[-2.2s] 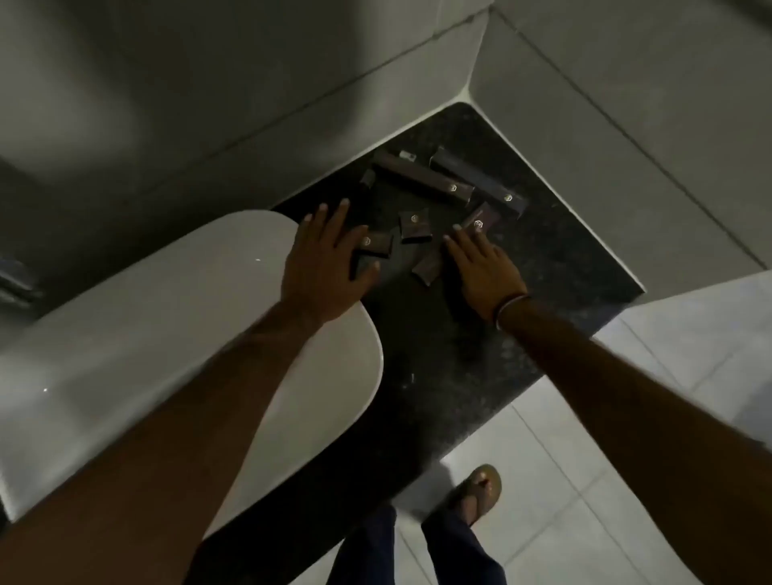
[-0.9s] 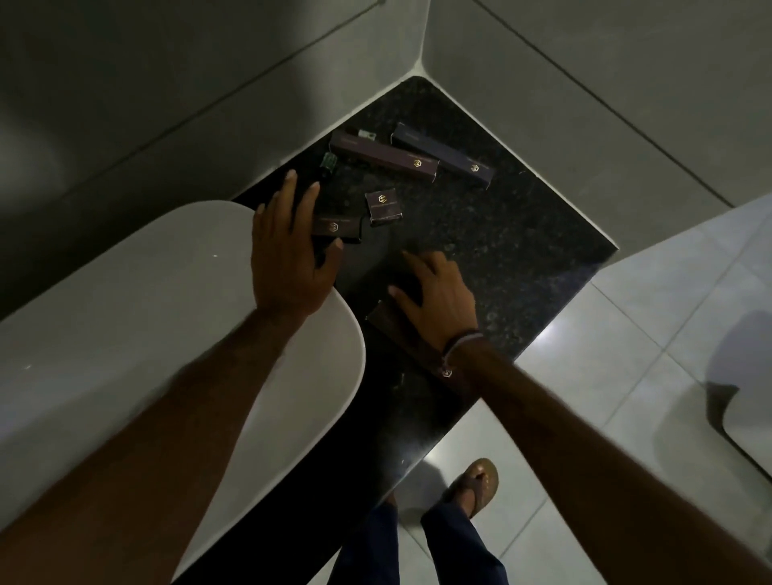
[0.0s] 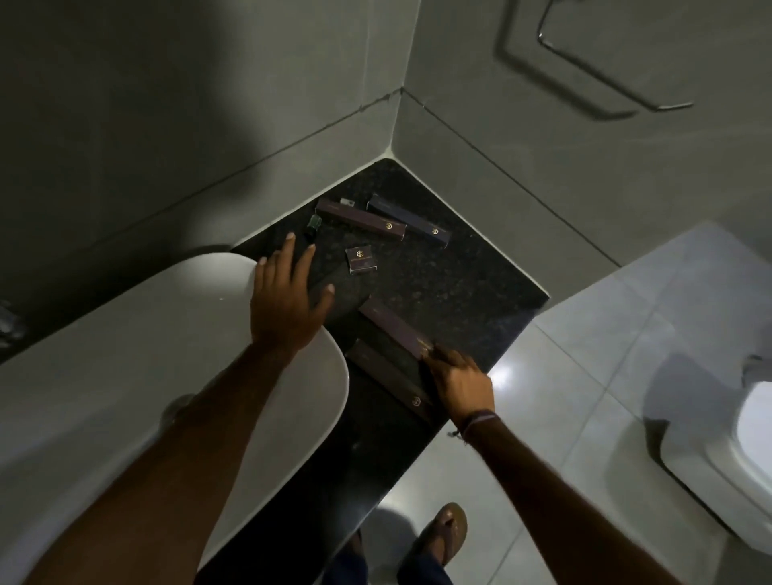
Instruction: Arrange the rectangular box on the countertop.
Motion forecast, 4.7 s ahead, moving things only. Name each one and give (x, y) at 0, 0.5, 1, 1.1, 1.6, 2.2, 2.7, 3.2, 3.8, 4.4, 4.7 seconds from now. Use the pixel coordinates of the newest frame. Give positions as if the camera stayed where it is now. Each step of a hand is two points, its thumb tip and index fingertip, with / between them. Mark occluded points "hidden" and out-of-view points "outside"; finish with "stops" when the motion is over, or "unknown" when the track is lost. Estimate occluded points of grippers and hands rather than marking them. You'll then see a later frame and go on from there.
long brown rectangular box: (399, 329) (411, 348) (411, 351) (411, 351) (413, 351) (416, 352) stops
narrow long mauve box: (361, 218) (361, 218) (361, 218) (361, 218) (361, 218) (361, 218) (361, 218) (361, 218) (358, 217) (437, 297) (436, 316)
right hand: (430, 377)/(424, 352) (438, 397)/(437, 375) (442, 400)/(454, 383) (426, 419)/(444, 398) (415, 422)/(440, 395) (443, 393)/(457, 373) (444, 395)/(457, 374) (438, 396)/(457, 369) (391, 251)/(386, 219) (463, 339)/(465, 323) (466, 367)/(466, 346)

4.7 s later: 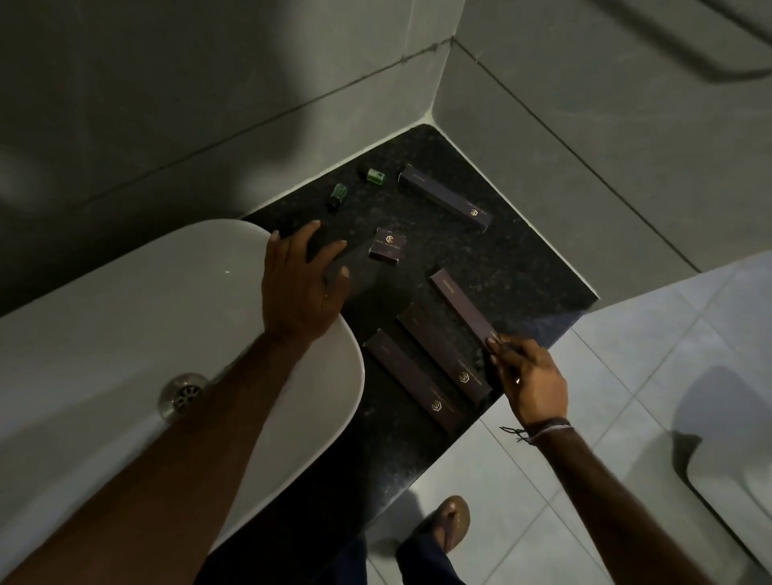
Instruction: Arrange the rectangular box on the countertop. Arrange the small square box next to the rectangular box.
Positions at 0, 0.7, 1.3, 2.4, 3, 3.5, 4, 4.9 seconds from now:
narrow long blue-grey box: (445, 198) (445, 198) (445, 198) (503, 293) (498, 293) (495, 293) stops
small square brown box: (387, 245) (387, 245) (387, 245) (387, 245) (387, 245) (383, 250) (356, 279) (353, 298)
left hand: (340, 260)/(333, 240) (341, 260)/(333, 241) (339, 264)/(335, 251) (338, 264)/(336, 253) (336, 264)/(336, 253) (336, 266)/(335, 257) stops
right hand: (496, 371)/(498, 347) (507, 375)/(503, 356) (509, 332)/(520, 307) (530, 338)/(537, 319) (521, 338)/(534, 313) (391, 243)/(409, 224) (350, 295)/(345, 267) (347, 303)/(365, 285)

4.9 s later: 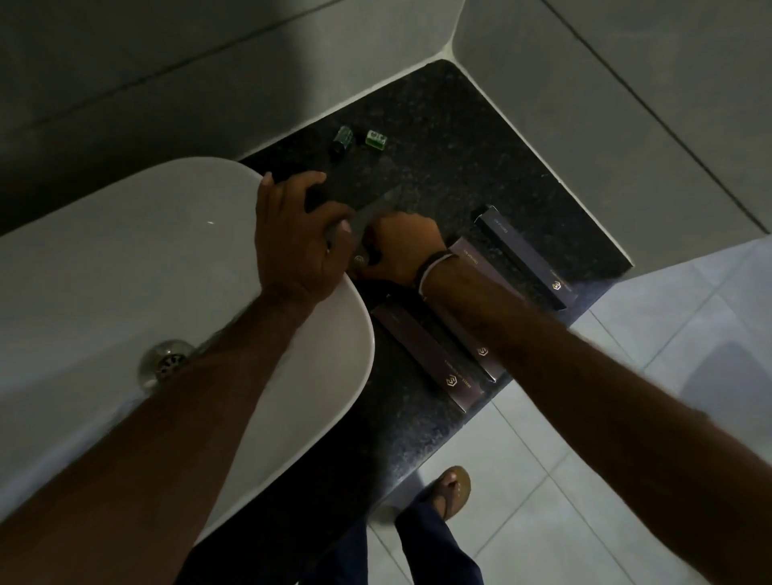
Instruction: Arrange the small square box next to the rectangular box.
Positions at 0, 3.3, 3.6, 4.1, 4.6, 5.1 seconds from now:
small square brown box: hidden hidden (386, 209) (399, 220) (392, 232) hidden
left hand: (342, 215)/(339, 213) (336, 221)/(334, 227) (333, 222)/(332, 230) (335, 221)/(331, 224) stops
right hand: (352, 264)/(373, 245) (317, 208)/(292, 190) (404, 218)/(385, 194) (405, 222)/(392, 195) (397, 234)/(392, 206) (366, 284)/(352, 242)

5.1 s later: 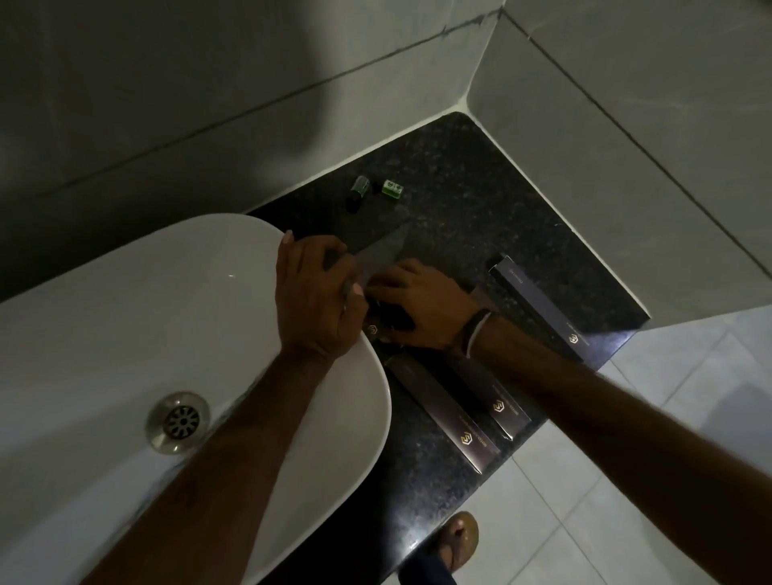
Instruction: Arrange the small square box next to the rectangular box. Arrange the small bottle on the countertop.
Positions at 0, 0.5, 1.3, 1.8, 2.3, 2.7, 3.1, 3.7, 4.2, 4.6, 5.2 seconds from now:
narrow long mauve box: (485, 303) (485, 303) (485, 303) (485, 303) (501, 327) (496, 319) (493, 319) (498, 331) (513, 349) stops
right hand: (380, 335)/(367, 291) (383, 327)/(364, 287) (404, 307)/(422, 283) (399, 304)/(421, 272) (505, 353)/(516, 331) (495, 341)/(509, 318) (490, 341)/(505, 319) (498, 354)/(515, 335) (481, 279)/(500, 262) (471, 237)/(502, 219) (523, 321)/(542, 307)

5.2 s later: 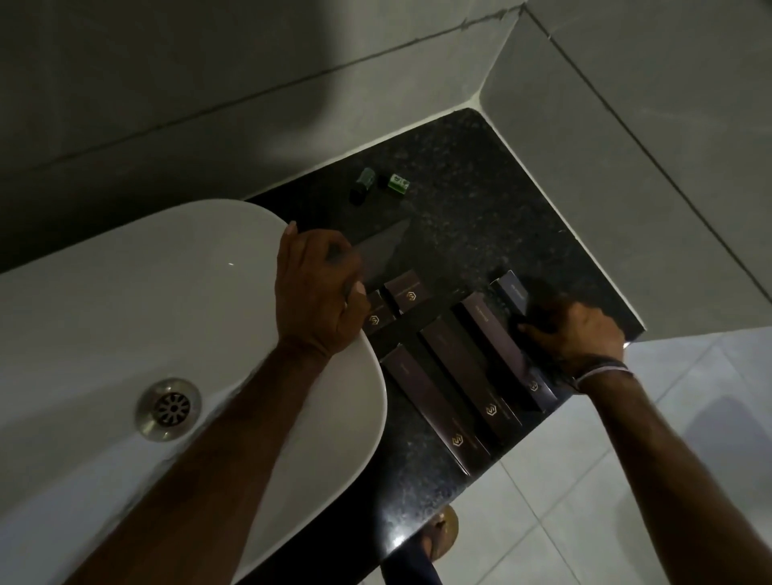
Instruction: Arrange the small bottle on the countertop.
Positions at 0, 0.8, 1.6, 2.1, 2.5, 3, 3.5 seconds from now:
narrow long blue-grey box: (533, 320) hidden hidden (548, 339) stops
small bright green bottle: (396, 183) hidden (459, 275) (456, 281) stops
small dark green bottle: (363, 182) (363, 182) (363, 182) (363, 182) (434, 205) (493, 249) (488, 283)
right hand: (521, 327)/(540, 314) (407, 203)/(422, 188) (455, 280)/(464, 265) (452, 204)/(461, 187) (446, 202)/(444, 191) (487, 247)/(494, 231) (484, 268)/(490, 254)

